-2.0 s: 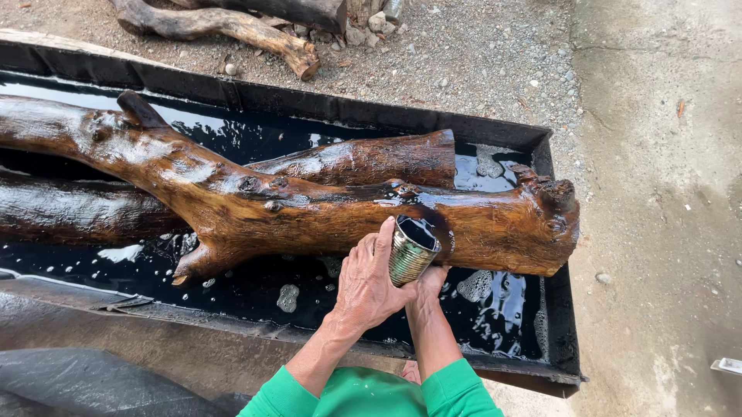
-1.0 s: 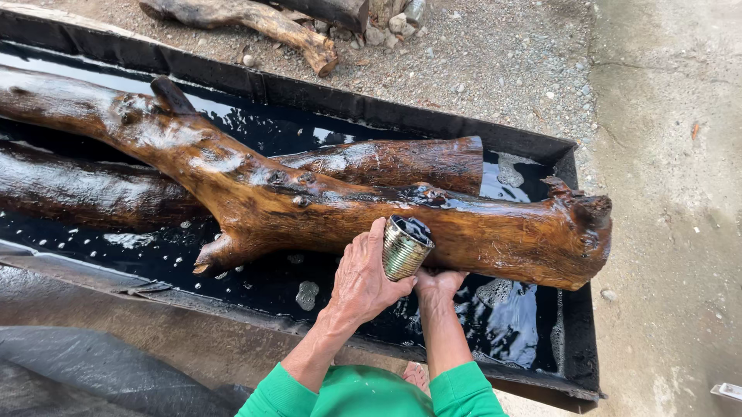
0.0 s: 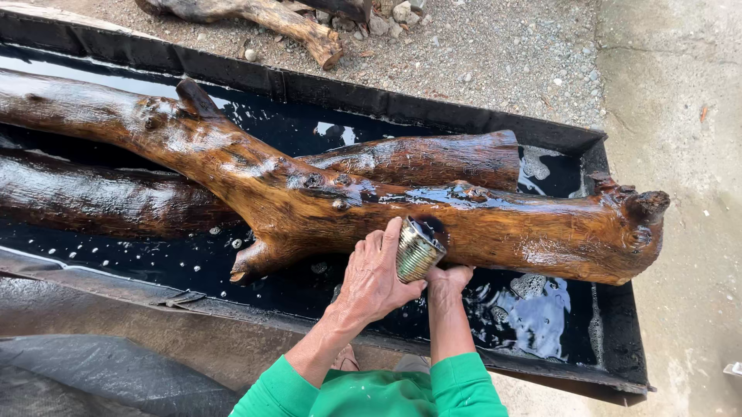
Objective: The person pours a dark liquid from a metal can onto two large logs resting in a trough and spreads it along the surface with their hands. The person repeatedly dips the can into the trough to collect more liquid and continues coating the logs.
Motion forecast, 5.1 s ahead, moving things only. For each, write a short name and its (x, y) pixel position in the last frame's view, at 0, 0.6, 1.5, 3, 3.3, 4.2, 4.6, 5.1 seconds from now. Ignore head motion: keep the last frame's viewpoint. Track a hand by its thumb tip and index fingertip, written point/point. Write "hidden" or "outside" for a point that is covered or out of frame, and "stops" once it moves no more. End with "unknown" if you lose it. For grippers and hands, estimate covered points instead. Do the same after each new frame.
ribbed metal can: (417, 250) (424, 252) (410, 240) (430, 256) (410, 251) (389, 281) (397, 291) (400, 291)
left hand: (417, 287)/(393, 217) (429, 287)/(396, 218) (418, 273)/(387, 203) (427, 296)/(412, 220) (414, 288)/(390, 216) (393, 323)/(372, 256) (381, 318)/(388, 268) (383, 310)/(393, 264)
right hand: (471, 249)/(453, 226) (459, 244)/(445, 231) (463, 242)/(448, 224) (485, 258)/(463, 243) (470, 252)/(451, 237) (503, 262)/(480, 249) (504, 273)/(474, 257) (499, 272)/(469, 259)

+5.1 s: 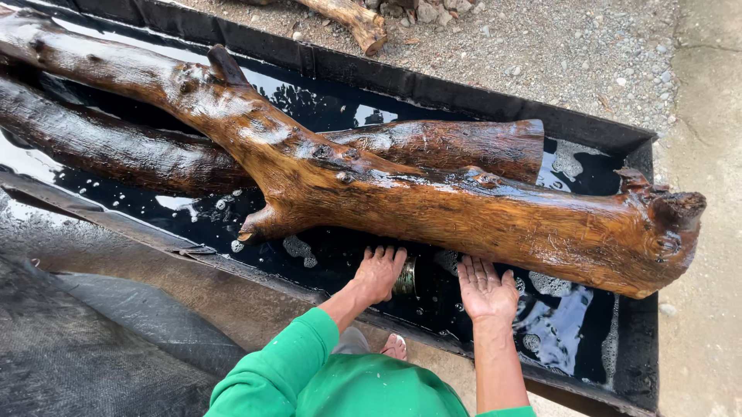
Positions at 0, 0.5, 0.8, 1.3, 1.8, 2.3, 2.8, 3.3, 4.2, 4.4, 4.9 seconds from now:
ribbed metal can: (403, 277) (407, 274) (378, 247) (327, 211) (337, 202) (298, 189) (313, 188) (273, 194) (251, 203) (277, 183) (262, 195)
left hand: (385, 293)/(400, 249) (397, 306)/(395, 249) (374, 284)/(354, 221) (323, 246)/(311, 186) (330, 236)/(320, 179) (294, 222)/(277, 162) (300, 224)/(291, 172) (259, 226)/(259, 168) (237, 235)/(240, 178) (263, 214)/(268, 156) (243, 224)/(257, 166)
right hand: (511, 271)/(481, 255) (497, 267)/(475, 258) (473, 264)/(445, 253) (444, 243)/(423, 211) (436, 250)/(427, 245) (357, 227)/(387, 162) (352, 214)/(366, 154) (332, 219)/(355, 152) stops

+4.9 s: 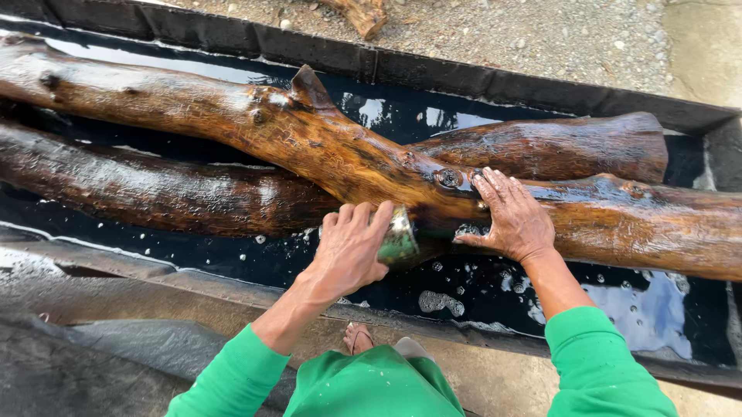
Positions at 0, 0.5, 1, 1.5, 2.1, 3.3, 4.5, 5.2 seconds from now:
ribbed metal can: (397, 236) (323, 254) (327, 258) (345, 261) (326, 244) (334, 179) (293, 155) (322, 151)
left hand: (376, 270)/(388, 205) (307, 289)/(313, 230) (312, 282)/(323, 235) (326, 283)/(338, 236) (318, 275)/(310, 220) (322, 210)/(312, 157) (285, 188)/(267, 130) (304, 175)/(302, 123)
right hand: (458, 242)/(478, 174) (457, 239)/(477, 175) (453, 222)/(475, 175) (402, 248)/(422, 172) (395, 253)/(412, 176) (380, 228)/(413, 175) (367, 217)/(387, 163) (367, 220)/(386, 164)

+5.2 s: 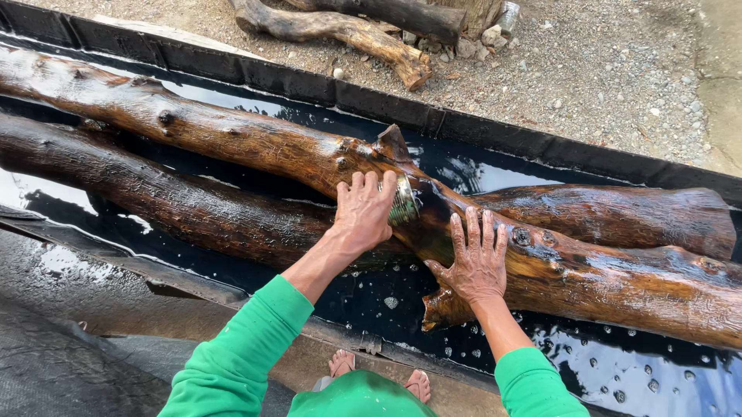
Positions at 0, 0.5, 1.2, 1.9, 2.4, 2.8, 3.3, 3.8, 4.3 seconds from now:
ribbed metal can: (401, 200) (379, 256) (402, 299) (412, 303) (408, 297) (377, 278) (340, 262) (322, 250) (260, 240)
left hand: (381, 221)/(388, 174) (371, 290)/(362, 233) (389, 325)/(391, 281) (394, 321)/(400, 285) (394, 324)/(398, 275) (372, 305)/(358, 262) (344, 287)/(322, 248) (316, 281)/(302, 235) (253, 265)/(244, 223)
right hand: (429, 266)/(454, 216) (433, 267)/(458, 218) (433, 266)/(460, 217) (435, 268)/(463, 219) (435, 267)/(462, 219) (431, 267)/(457, 219) (432, 266)/(459, 219) (349, 272)/(358, 229) (330, 280)/(349, 219)

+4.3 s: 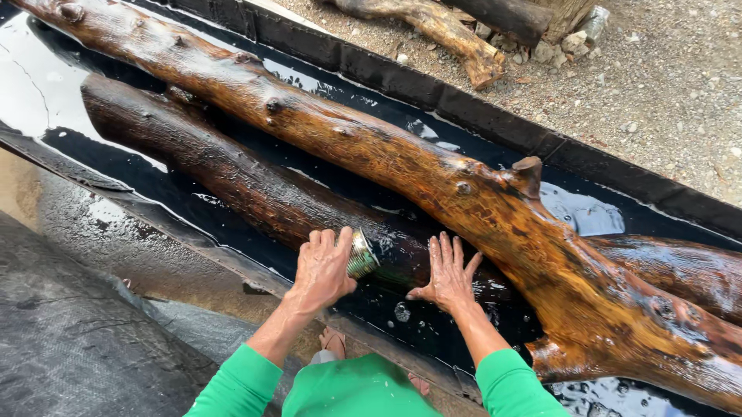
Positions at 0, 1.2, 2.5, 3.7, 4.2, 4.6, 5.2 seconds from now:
ribbed metal can: (359, 255) (406, 295) (478, 341) (323, 246) (283, 214) (406, 293) (487, 341)
left hand: (348, 280)/(347, 236) (385, 320)/(405, 269) (454, 354)/(476, 316) (309, 273)/(312, 224) (262, 231)/(282, 190) (378, 316)/(401, 274) (472, 336)/(477, 309)
right hand: (409, 298)/(436, 237) (438, 292)/(448, 250) (455, 273)/(459, 245) (420, 296)/(455, 244) (420, 295)/(455, 243) (445, 263)/(458, 247) (445, 261)/(456, 248)

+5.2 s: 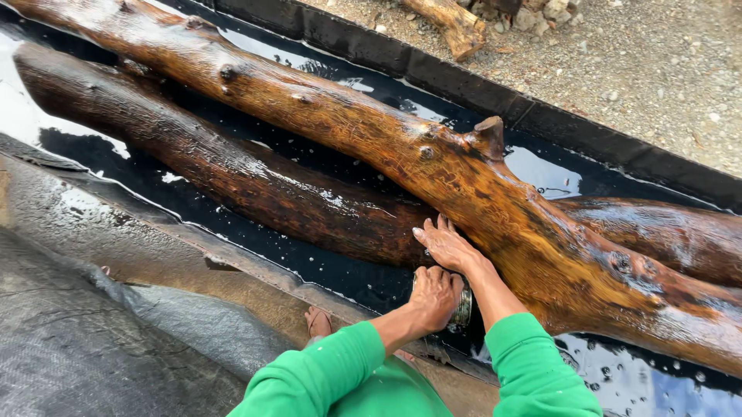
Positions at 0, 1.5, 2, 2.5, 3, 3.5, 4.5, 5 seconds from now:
ribbed metal can: (459, 307) (354, 236) (279, 208) (224, 180) (268, 197) (338, 242) (437, 296) (468, 301)
left hand: (445, 303)/(449, 277) (335, 262)/(338, 210) (264, 239)/(261, 184) (206, 206)/(212, 154) (244, 202)/(263, 166) (313, 270)/(335, 216) (460, 317)/(464, 295) (446, 323)/(455, 280)
right hand: (416, 230)/(429, 218) (380, 254)/(404, 209) (310, 242)/(343, 185) (305, 236)/(339, 182) (310, 237)/(339, 182) (387, 252)/(398, 223) (461, 274)/(468, 253) (480, 252)/(496, 230)

